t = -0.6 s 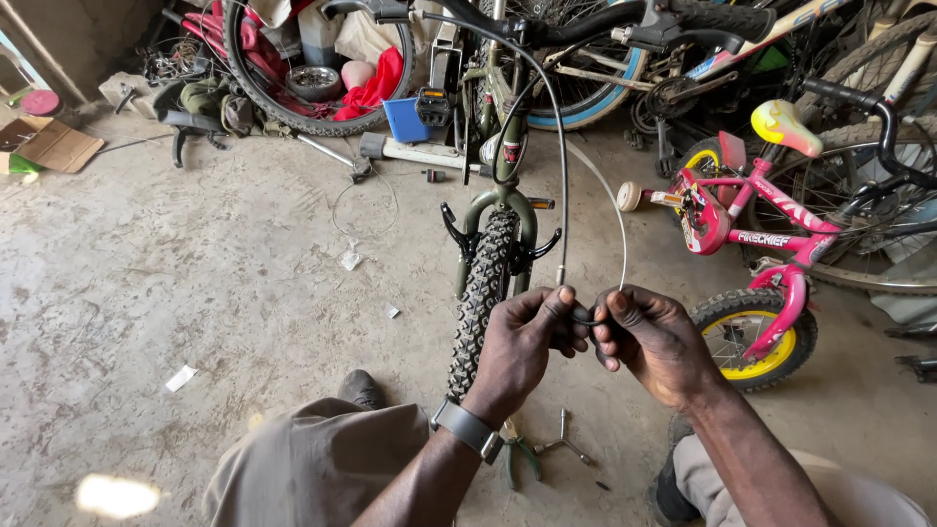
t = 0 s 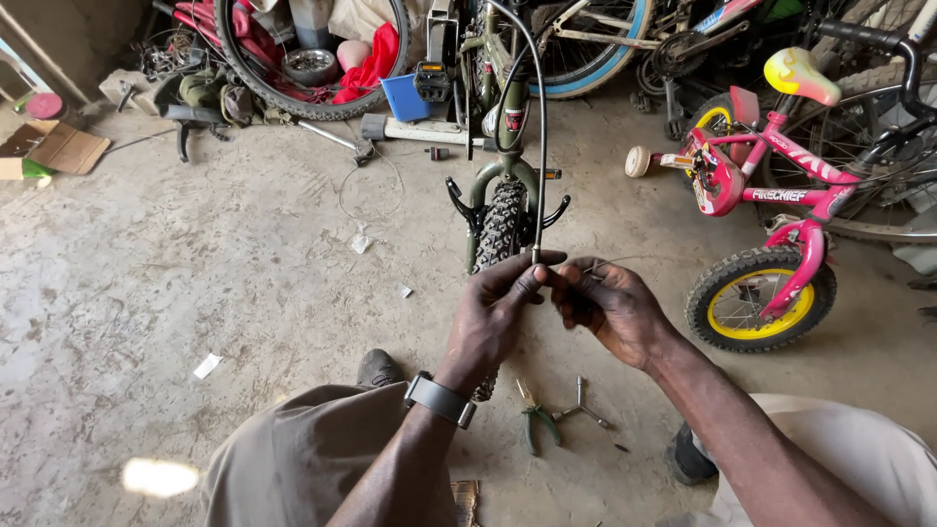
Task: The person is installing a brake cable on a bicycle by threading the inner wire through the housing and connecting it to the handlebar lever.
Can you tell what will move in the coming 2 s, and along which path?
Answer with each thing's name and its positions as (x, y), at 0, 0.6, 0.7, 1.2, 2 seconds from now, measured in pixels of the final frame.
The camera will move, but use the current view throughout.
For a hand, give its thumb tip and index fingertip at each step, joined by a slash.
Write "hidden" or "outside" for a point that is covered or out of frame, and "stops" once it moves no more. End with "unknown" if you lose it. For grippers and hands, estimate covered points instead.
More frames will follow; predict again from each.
left hand: (546, 267)/(557, 252) (534, 265)/(543, 267) (540, 264)/(548, 266) (536, 246)/(558, 246) (553, 255)/(574, 244)
right hand: (574, 270)/(566, 278) (570, 307)/(565, 273) (550, 311)/(552, 280) (553, 303)/(546, 290) (571, 290)/(559, 296)

